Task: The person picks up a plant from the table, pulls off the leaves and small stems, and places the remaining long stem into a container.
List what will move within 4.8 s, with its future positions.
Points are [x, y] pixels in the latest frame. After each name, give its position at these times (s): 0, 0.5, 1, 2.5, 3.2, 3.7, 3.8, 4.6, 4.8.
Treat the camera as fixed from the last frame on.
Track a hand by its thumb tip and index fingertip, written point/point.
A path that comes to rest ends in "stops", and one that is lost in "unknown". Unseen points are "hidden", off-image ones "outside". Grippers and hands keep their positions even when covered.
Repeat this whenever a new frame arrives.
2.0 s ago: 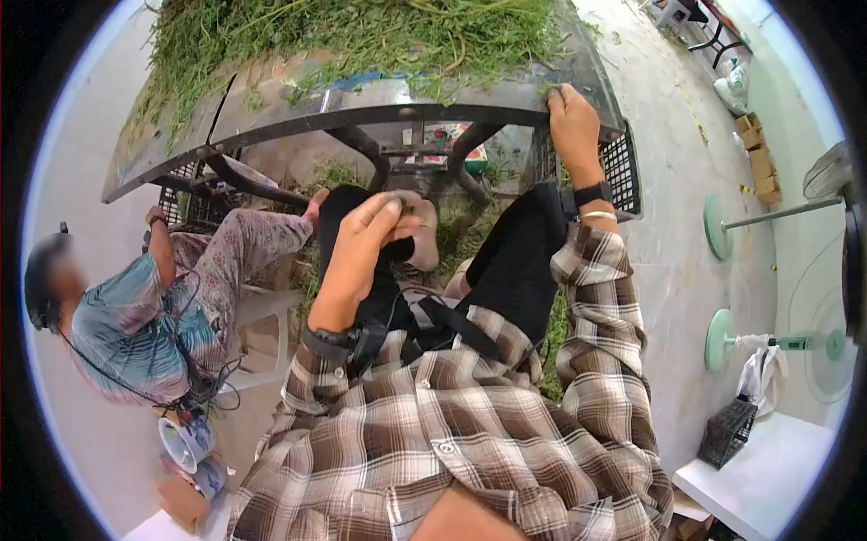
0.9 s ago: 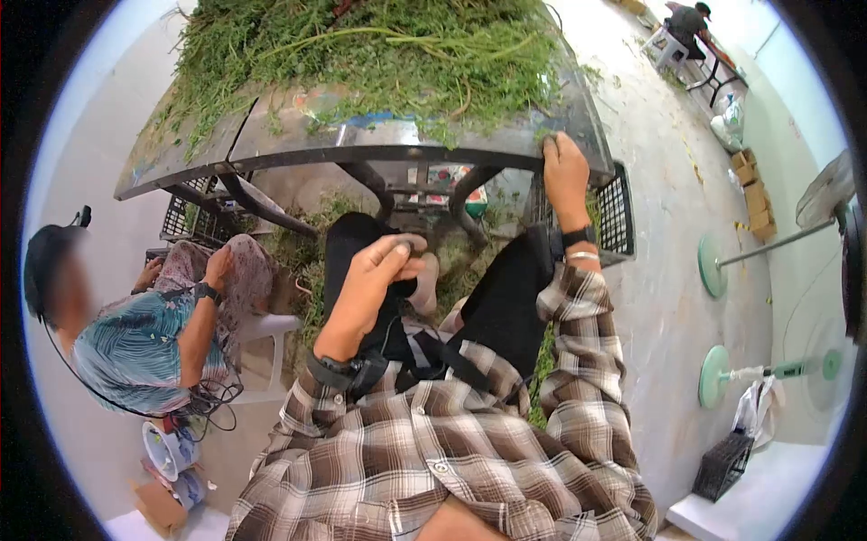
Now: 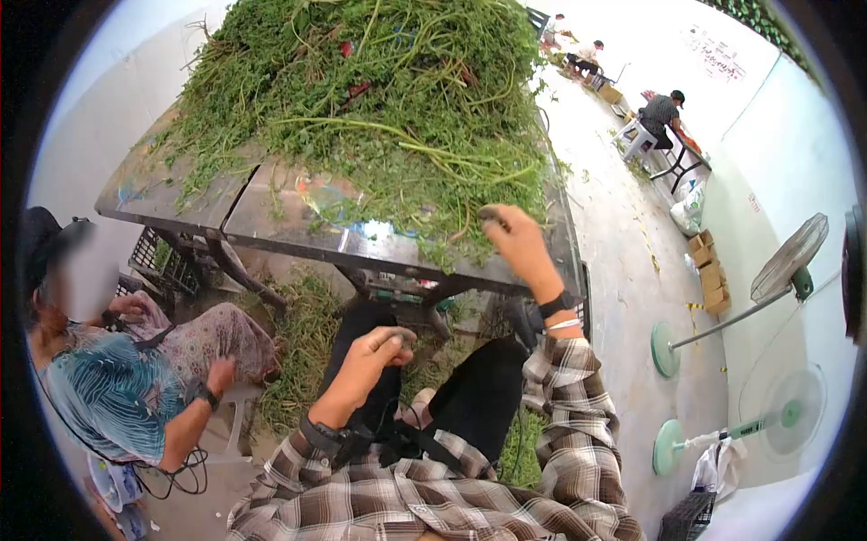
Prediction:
short leafy forked sprig: [499, 173] [499, 173] [499, 173] [477, 151] [411, 324] [438, 343] stops
left hand: [399, 339]/[411, 338] [381, 333]/[394, 332] [381, 335]/[395, 335] [390, 337]/[403, 336] [418, 340]/[426, 340] [435, 357]/[443, 353] [437, 357]/[444, 351] [444, 367]/[448, 351] [443, 371]/[445, 353]
right hand: [492, 223]/[490, 214] [467, 214]/[464, 200] [405, 194]/[401, 176] [514, 222]/[519, 206] [454, 384]/[457, 364] [454, 378]/[455, 366] [451, 379]/[452, 366] [460, 367]/[461, 361] [456, 370]/[455, 364]

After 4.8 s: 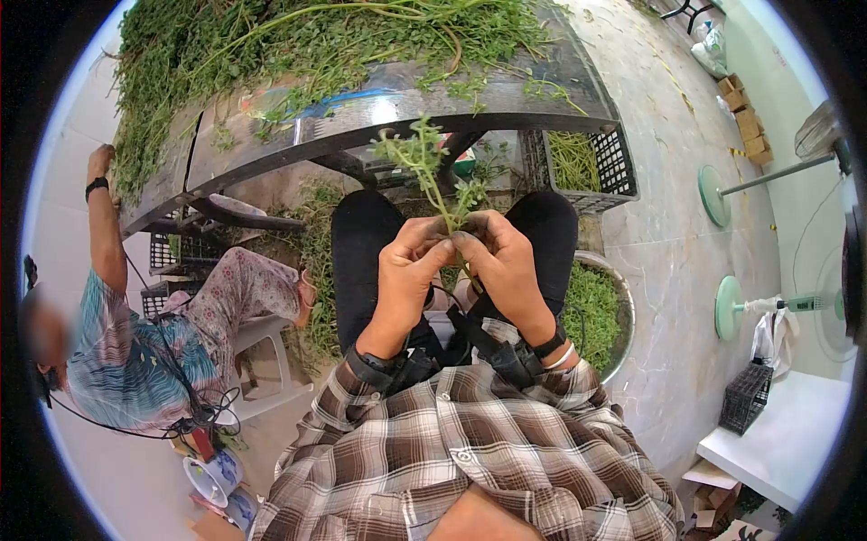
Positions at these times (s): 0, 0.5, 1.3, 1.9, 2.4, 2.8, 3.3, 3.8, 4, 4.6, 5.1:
short leafy forked sprig: [444, 210] [439, 214] [408, 207] [427, 202] [420, 197] [439, 197] [440, 193] [457, 200] [453, 205] [468, 199] [467, 202]
left hand: [449, 243]/[448, 219] [455, 241]/[451, 216] [421, 220]/[422, 210] [434, 220]/[442, 213] [419, 220]/[429, 219] [438, 235]/[445, 237] [440, 233]/[447, 238] [447, 236]/[452, 232] [440, 234]/[446, 236] [432, 231]/[443, 243] [436, 241]/[445, 252]
right hand: [465, 238]/[463, 230] [462, 242]/[460, 229] [490, 261]/[480, 246] [489, 265]/[485, 262] [525, 228]/[515, 237] [463, 236]/[459, 222] [535, 204]/[526, 213] [472, 239]/[469, 219] [465, 250]/[461, 234] [625, 273]/[627, 268] [483, 225]/[469, 200]

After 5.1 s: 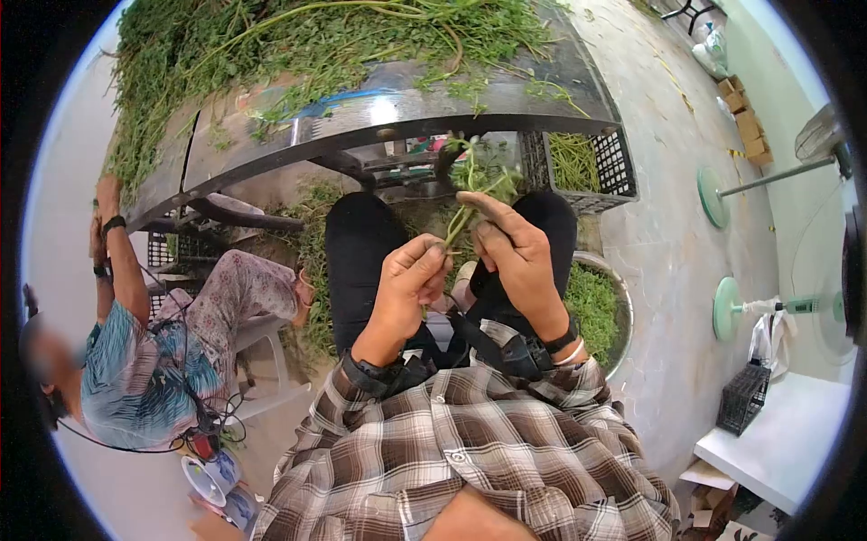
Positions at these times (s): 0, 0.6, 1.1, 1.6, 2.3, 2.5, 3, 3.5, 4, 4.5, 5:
short leafy forked sprig: [467, 206] [474, 205] [479, 215] [475, 215] [472, 218] [484, 222] [481, 234] [492, 240] [496, 241] [513, 258] hidden
left hand: [436, 245]/[445, 257] [444, 248]/[452, 265] [460, 250]/[460, 272] [457, 249]/[461, 273] [452, 252]/[457, 275] [460, 253]/[460, 277] [462, 260]/[465, 280] [469, 262]/[469, 285] [481, 263]/[479, 284] [482, 278]/[485, 244] [469, 265]/[478, 250]
right hand: [484, 229]/[470, 204] [478, 226]/[467, 198] [506, 221]/[501, 215] [508, 223]/[502, 202] [572, 193]/[563, 194] [551, 197]/[542, 193] [505, 225]/[492, 198] [543, 211]/[540, 205] [613, 276]/[609, 259] [549, 233]/[539, 233] [598, 139]/[590, 129]

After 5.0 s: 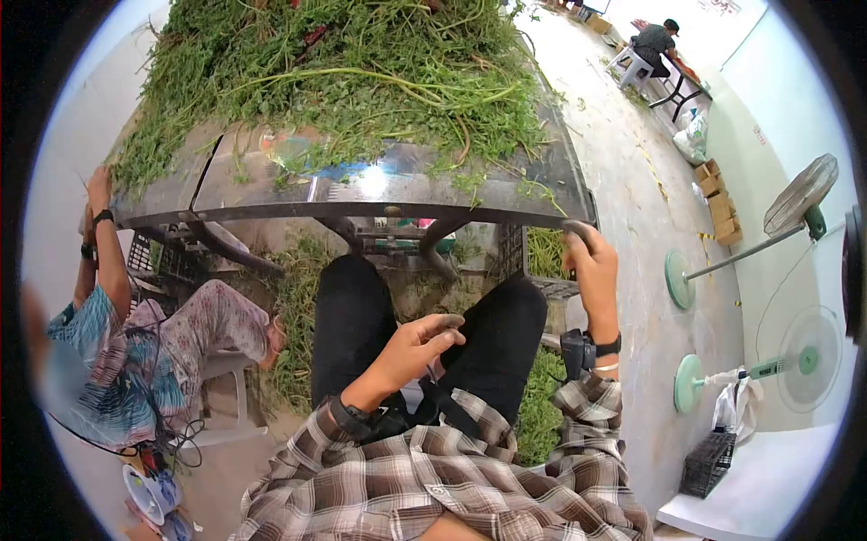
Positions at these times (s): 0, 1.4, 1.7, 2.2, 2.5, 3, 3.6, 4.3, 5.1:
thick curved green stem: [467, 103] [514, 37] [465, 120] [420, 287] [419, 269] [432, 268] [439, 271] [473, 296] [459, 294]
left hand: [451, 337]/[458, 324] [415, 321]/[429, 318] [403, 310]/[416, 304] [407, 301]/[394, 261] [397, 294]/[401, 275] [409, 296]/[426, 296] [415, 299]/[429, 305] [452, 314]/[460, 314] [433, 311]/[440, 313]
right hand: [573, 237]/[567, 228] [532, 108]/[521, 123] [505, 185]/[499, 191] [462, 274]/[463, 272] [475, 281]/[475, 239] [452, 297]/[453, 266] [504, 275]/[499, 266] [477, 295]/[470, 298] [513, 281]/[506, 277]

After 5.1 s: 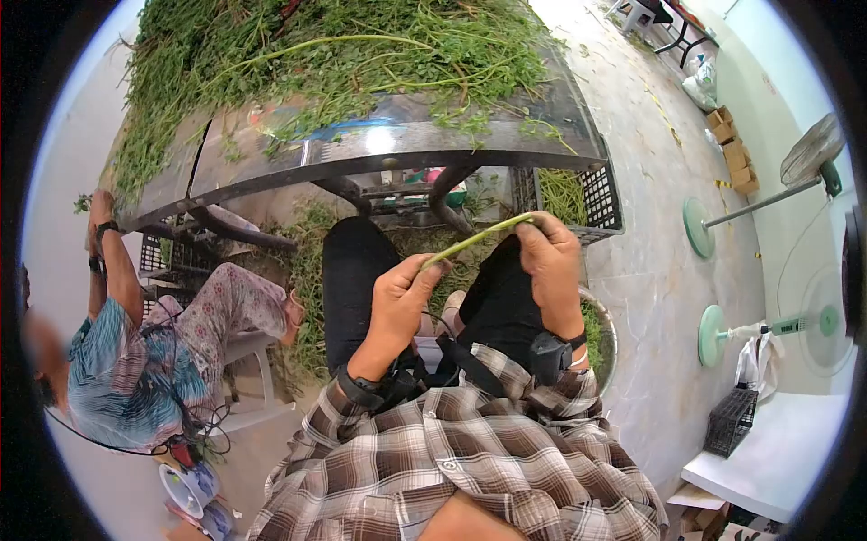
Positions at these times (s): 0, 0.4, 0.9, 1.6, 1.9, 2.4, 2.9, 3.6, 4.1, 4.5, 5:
thick curved green stem: [467, 243] [442, 224] [488, 271] [646, 189] [558, 207] [501, 255] [468, 288] [660, 172] hidden hidden hidden
long green stem with leafy tip: [339, 37] [339, 37] [339, 37] [339, 37] [339, 37] [339, 37] [339, 37] [339, 37] [339, 37] [339, 37] outside
left hand: [439, 262]/[448, 264] [414, 250]/[430, 256] [468, 290]/[476, 291] [462, 282]/[471, 277] [455, 272]/[459, 252] [445, 272]/[453, 277] [426, 250]/[439, 261] [403, 240]/[417, 237] [317, 236]/[289, 215] [316, 245]/[309, 225] [315, 248]/[320, 234]
right hand: [523, 225]/[516, 221] [601, 293]/[606, 291] [518, 254]/[495, 255] [721, 222]/[699, 209] [639, 210]/[615, 207] [542, 254]/[521, 255] [475, 317]/[468, 299] [701, 197]/[692, 190] [592, 115]/[581, 111] [404, 39]/[405, 21] outside

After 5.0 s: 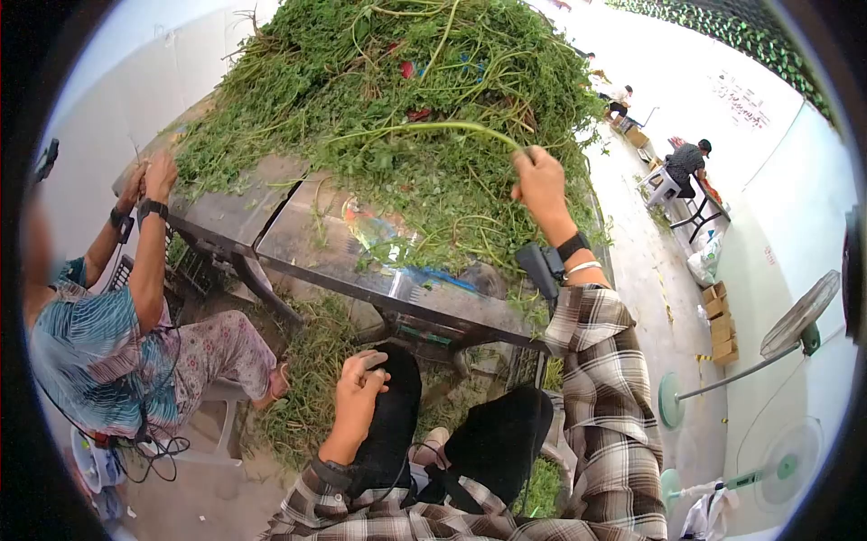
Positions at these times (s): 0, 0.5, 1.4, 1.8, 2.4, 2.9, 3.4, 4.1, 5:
long green stem with leafy tip: [447, 124] [647, 55] [495, 288] [429, 315] [480, 359] [502, 369] [525, 399] [483, 390] [467, 378]
left hand: [380, 373]/[384, 360] [394, 373]/[400, 364] [446, 380]/[453, 366] [448, 322]/[455, 317] [502, 406]/[509, 396] [519, 413]/[518, 421] [522, 434]/[521, 441] [492, 403]/[524, 411] [478, 397]/[505, 400]
right hand: [517, 154]/[516, 162] [649, 106]/[636, 111] [528, 372]/[516, 380] [482, 411]/[479, 404] [520, 393]/[514, 389] [539, 389]/[533, 393] [610, 400]/[610, 397] [564, 453]/[565, 446] [528, 430]/[520, 430]

